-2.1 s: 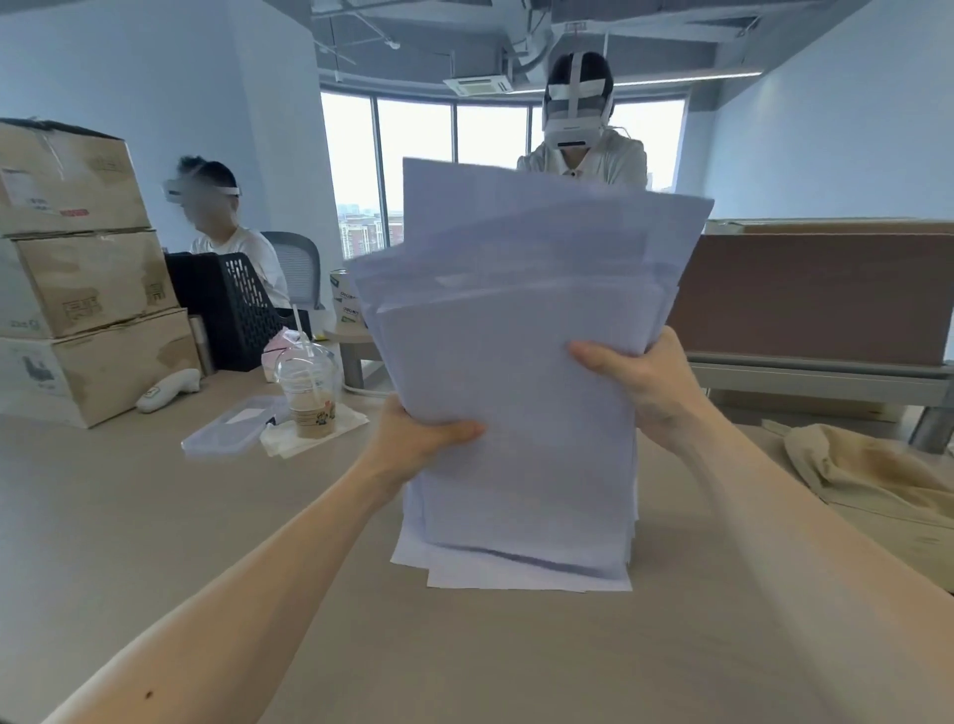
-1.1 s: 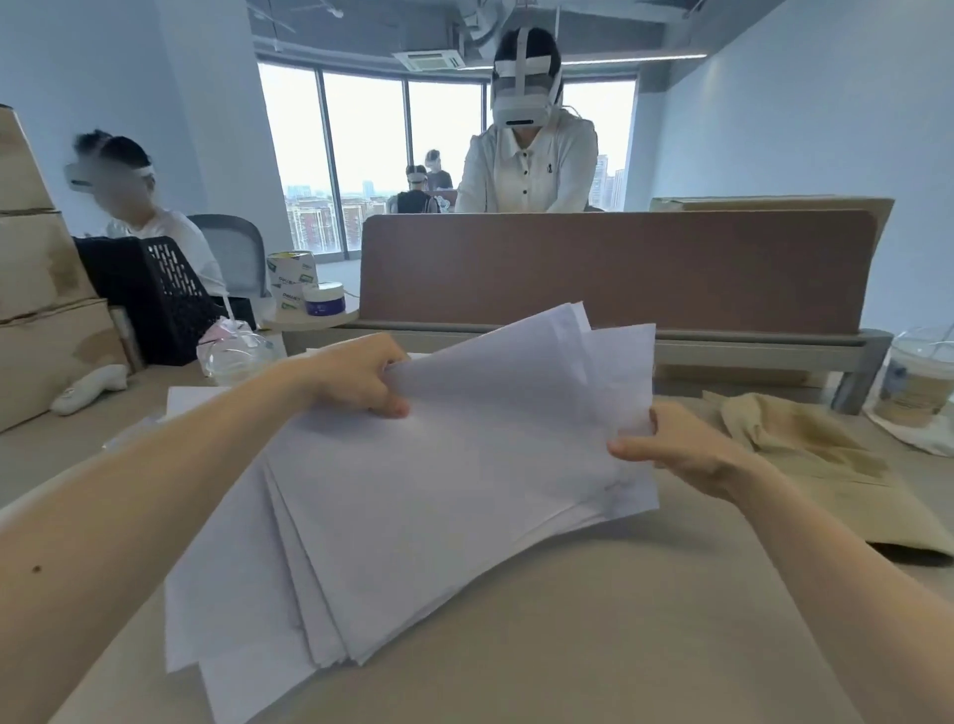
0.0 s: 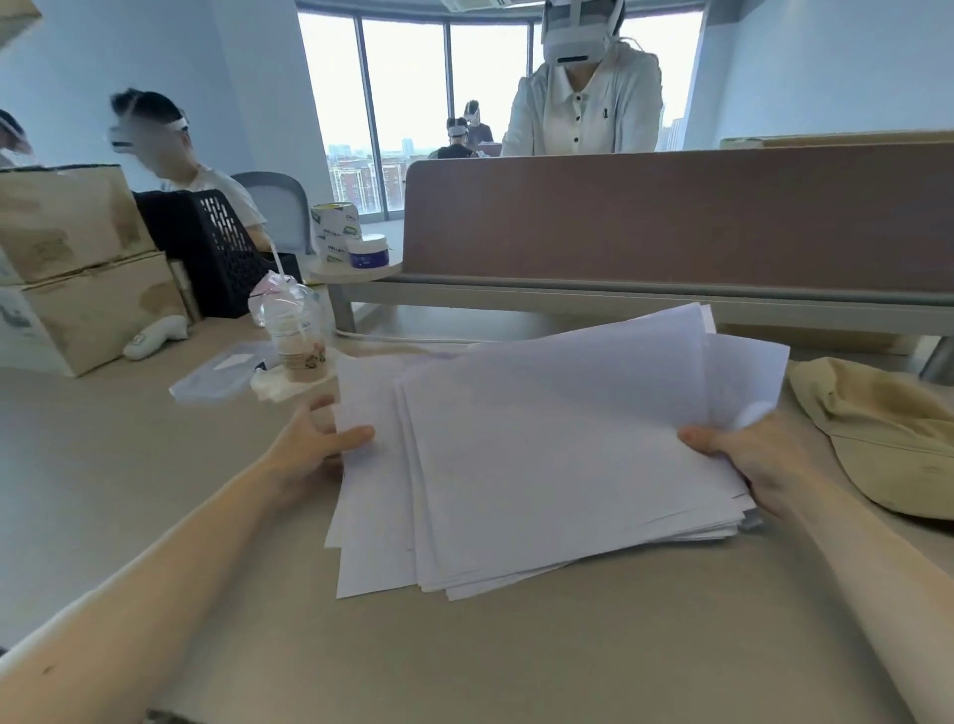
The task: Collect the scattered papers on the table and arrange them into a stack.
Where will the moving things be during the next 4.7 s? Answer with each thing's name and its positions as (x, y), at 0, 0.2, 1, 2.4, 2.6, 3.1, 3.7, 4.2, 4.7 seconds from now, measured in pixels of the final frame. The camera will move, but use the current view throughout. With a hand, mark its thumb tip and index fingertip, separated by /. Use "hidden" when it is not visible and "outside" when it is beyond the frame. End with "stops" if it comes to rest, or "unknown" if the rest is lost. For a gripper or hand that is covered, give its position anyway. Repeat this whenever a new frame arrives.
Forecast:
stack of white papers: (549, 455) (549, 452) (563, 355) (548, 390) (549, 395) (547, 397) (542, 403) (573, 302) (567, 356)
left hand: (378, 435)/(347, 396) (401, 447)/(405, 414) (420, 342)/(405, 308) (429, 260)/(411, 303) (423, 286)/(411, 301) (416, 265)/(407, 291) (542, 378)/(514, 345) (518, 285)/(507, 290) (527, 313)/(496, 279)
right hand: (676, 433)/(691, 411) (672, 431)/(688, 407) (695, 376)/(699, 366) (661, 291)/(669, 304) (687, 271)/(690, 315) (698, 288)/(696, 295) (710, 282)/(717, 276) (688, 270)/(747, 257) (617, 321)/(631, 300)

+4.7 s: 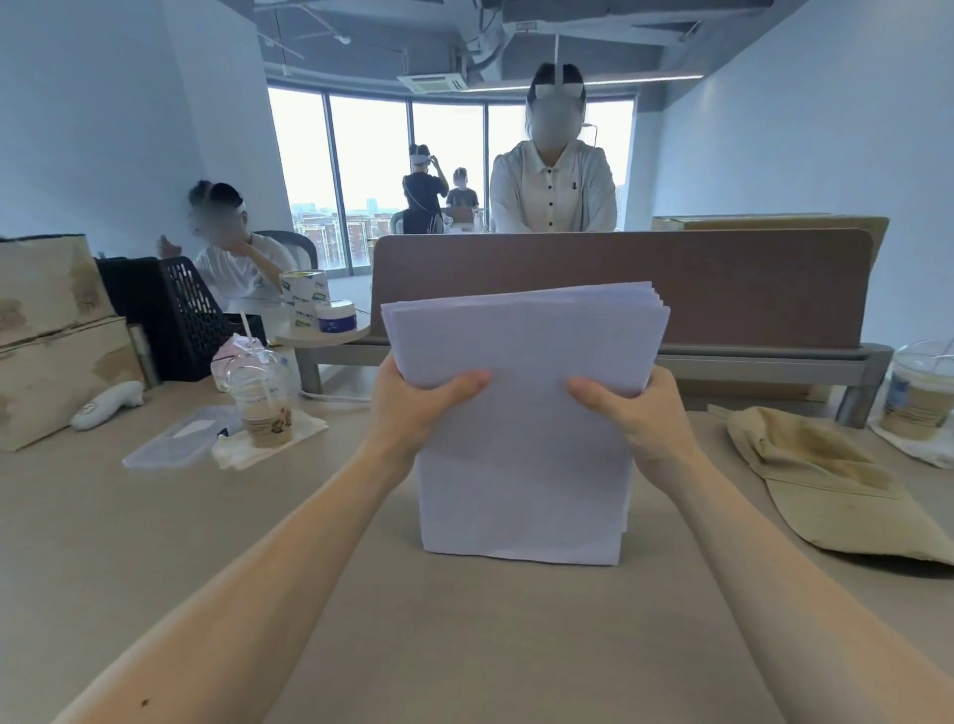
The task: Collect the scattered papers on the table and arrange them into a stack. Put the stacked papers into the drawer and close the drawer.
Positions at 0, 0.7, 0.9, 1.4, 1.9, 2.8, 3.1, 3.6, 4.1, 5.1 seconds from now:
stack of white papers: (525, 421) (533, 415) (532, 421) (533, 427) (530, 433) (522, 429) (521, 435) (452, 424) (157, 569) outside
left hand: (488, 384)/(459, 351) (443, 259)/(435, 327) (439, 281)/(415, 318) (441, 268)/(432, 311) (499, 444)/(482, 425) (491, 471)/(473, 443) (487, 483)/(472, 456) (369, 477)/(370, 486) (39, 593)/(33, 649) outside
right hand: (567, 388)/(577, 369) (614, 249)/(636, 318) (629, 277)/(640, 308) (624, 264)/(631, 310) (624, 240)/(634, 294) (583, 361)/(580, 358) (581, 372)/(575, 371) (518, 346)/(513, 365) (290, 430)/(306, 478) outside

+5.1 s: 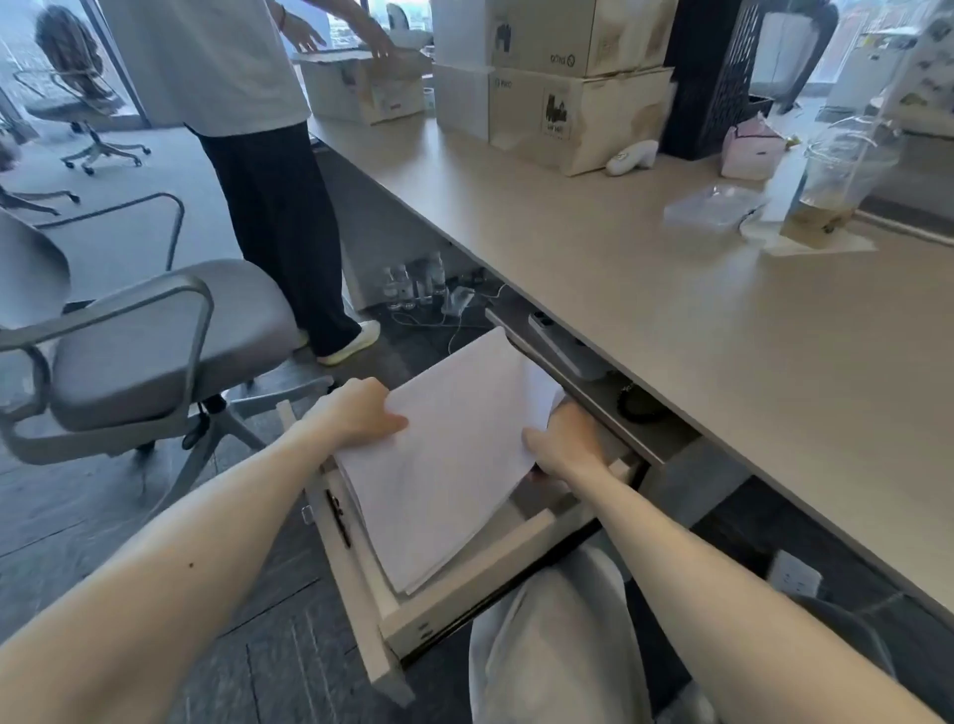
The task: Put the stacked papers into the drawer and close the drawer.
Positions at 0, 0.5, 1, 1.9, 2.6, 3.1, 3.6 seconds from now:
stack of white papers: (444, 448) (459, 471) (463, 480) (461, 474) (464, 485) (464, 485) hidden
light wooden drawer: (440, 515) (440, 515) (440, 515) (440, 515) (451, 505) (490, 471) (549, 420)
left hand: (405, 420)/(383, 416) (431, 443)/(415, 419) (430, 457)/(424, 431) (408, 487)/(379, 450) (320, 456)/(299, 485) (414, 423)/(393, 436) (526, 430)/(533, 397)
right hand: (533, 438)/(527, 442) (552, 446)/(544, 447) (543, 469)/(551, 470) (536, 481)/(527, 459) (317, 570)/(314, 549) (442, 503)/(422, 499) (604, 477)/(590, 458)

